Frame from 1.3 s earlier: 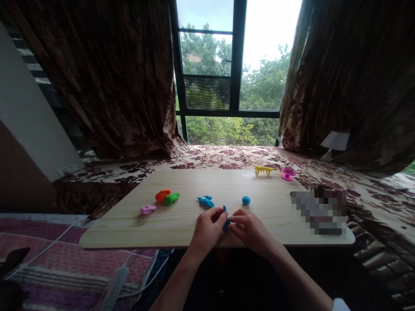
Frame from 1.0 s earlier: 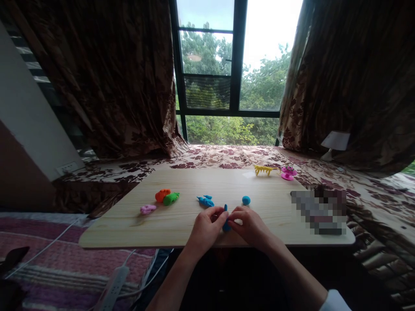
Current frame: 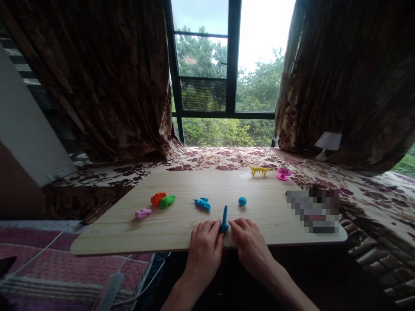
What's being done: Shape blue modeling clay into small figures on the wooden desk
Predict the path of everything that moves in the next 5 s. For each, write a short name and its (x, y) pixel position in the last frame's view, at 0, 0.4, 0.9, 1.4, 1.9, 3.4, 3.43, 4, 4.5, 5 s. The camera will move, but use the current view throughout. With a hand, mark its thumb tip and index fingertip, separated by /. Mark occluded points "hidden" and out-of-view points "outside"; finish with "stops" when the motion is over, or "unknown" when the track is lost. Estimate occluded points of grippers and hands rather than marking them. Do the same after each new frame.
left hand: (221, 234)/(227, 221) (223, 229)/(227, 223) (227, 228)/(230, 219) (226, 227)/(231, 222) (225, 229)/(229, 220) (230, 232)/(229, 228) (230, 232)/(229, 228) (226, 235)/(227, 222) (226, 230)/(229, 221) (229, 222)/(231, 221)
right hand: (238, 237)/(226, 225) (238, 233)/(225, 224) (231, 224)/(227, 223) (230, 221)/(227, 222) (232, 221)/(229, 223) (231, 219)/(230, 206) (231, 218)/(230, 208) (247, 231)/(234, 223) (246, 236)/(232, 224) (240, 229)/(229, 221)

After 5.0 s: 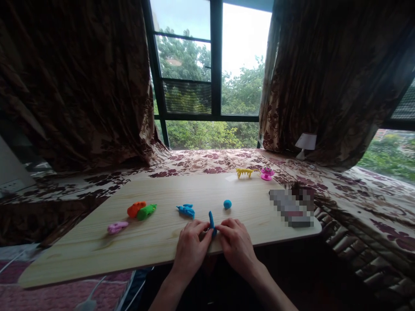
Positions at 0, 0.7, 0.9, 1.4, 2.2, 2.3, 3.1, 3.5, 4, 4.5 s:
left hand: (212, 229)/(214, 227) (212, 230)/(214, 227) (212, 232)/(215, 230) (210, 234)/(213, 229) (211, 229)/(213, 228) (212, 229)/(213, 225) (210, 223)/(213, 220) (207, 223)/(212, 215) (205, 230)/(209, 217) (205, 232)/(209, 217)
right hand: (223, 234)/(213, 227) (223, 235)/(214, 232) (224, 236)/(215, 232) (223, 241)/(212, 233) (227, 227)/(219, 217) (228, 223)/(219, 217) (227, 224)/(218, 216) (211, 223)/(206, 214) (215, 220)/(211, 212) (218, 222)/(211, 214)

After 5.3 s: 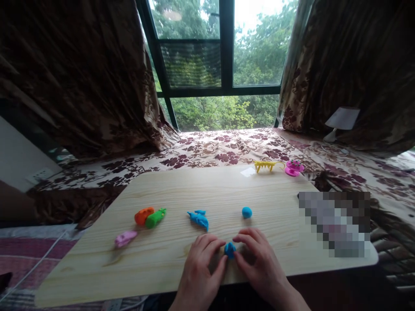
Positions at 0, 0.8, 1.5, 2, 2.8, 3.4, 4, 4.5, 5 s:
blue clay stem with flared base: (230, 250) (233, 255) (235, 258) (234, 258) (232, 258) (234, 262) (232, 259) (232, 259) (234, 255)
left hand: (224, 257)/(228, 246) (229, 256)/(232, 252) (232, 262)/(233, 259) (231, 265)/(232, 260) (227, 266)/(231, 259) (232, 273)/(233, 265) (232, 272)/(235, 261) stops
right hand: (240, 253)/(234, 243) (249, 257)/(234, 256) (250, 259)/(236, 263) (253, 260)/(234, 259) (248, 259)/(236, 253) (254, 280)/(237, 272) (254, 276)/(237, 262) (252, 274)/(234, 265) (253, 271)/(235, 257)

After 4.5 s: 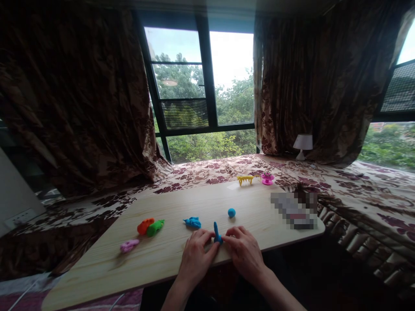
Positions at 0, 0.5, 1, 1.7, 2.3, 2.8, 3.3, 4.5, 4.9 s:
right hand: (232, 244)/(218, 237) (232, 242)/(219, 231) (235, 245)/(219, 235) (234, 244)/(220, 233) (234, 242)/(219, 233) (235, 243)/(219, 234) (235, 243)/(219, 231) (233, 245)/(220, 239) (233, 241)/(221, 229)

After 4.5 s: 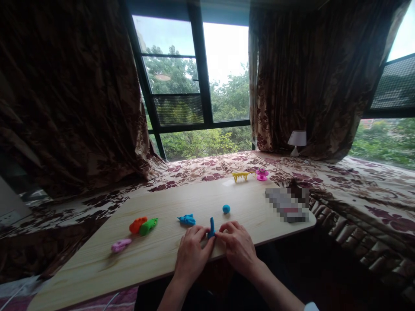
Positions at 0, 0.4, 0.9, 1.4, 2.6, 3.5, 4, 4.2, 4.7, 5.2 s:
blue clay stem with flared base: (212, 229) (213, 229) (213, 229) (213, 230) (211, 230) (209, 236) (209, 237) (210, 235) stops
right hand: (227, 240)/(213, 235) (227, 237)/(215, 225) (228, 239)/(214, 232) (229, 241)/(213, 234) (227, 244)/(212, 240) (225, 246)/(210, 241) (224, 243)/(208, 236) (227, 240)/(211, 230) (223, 245)/(209, 238) (225, 240)/(207, 235)

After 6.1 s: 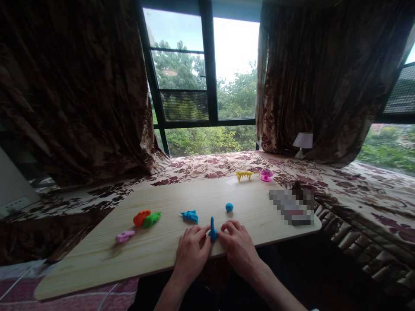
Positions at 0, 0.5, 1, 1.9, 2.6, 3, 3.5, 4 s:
blue clay stem with flared base: (213, 230) (215, 228) (214, 231) (215, 230) (216, 228) (214, 223) (215, 226) (223, 226)
left hand: (211, 237)/(214, 229) (213, 237)/(214, 235) (207, 233)/(214, 231) (215, 232)/(218, 228) (217, 231)/(218, 234) (215, 228)/(216, 229) (213, 233)/(215, 227) (219, 233)/(221, 224)
right hand: (229, 242)/(216, 237) (228, 245)/(214, 236) (226, 245)/(213, 236) (221, 226)/(216, 229) (222, 231)/(217, 232) (218, 233)/(214, 229) (218, 234)/(214, 230) (237, 224)/(234, 209)

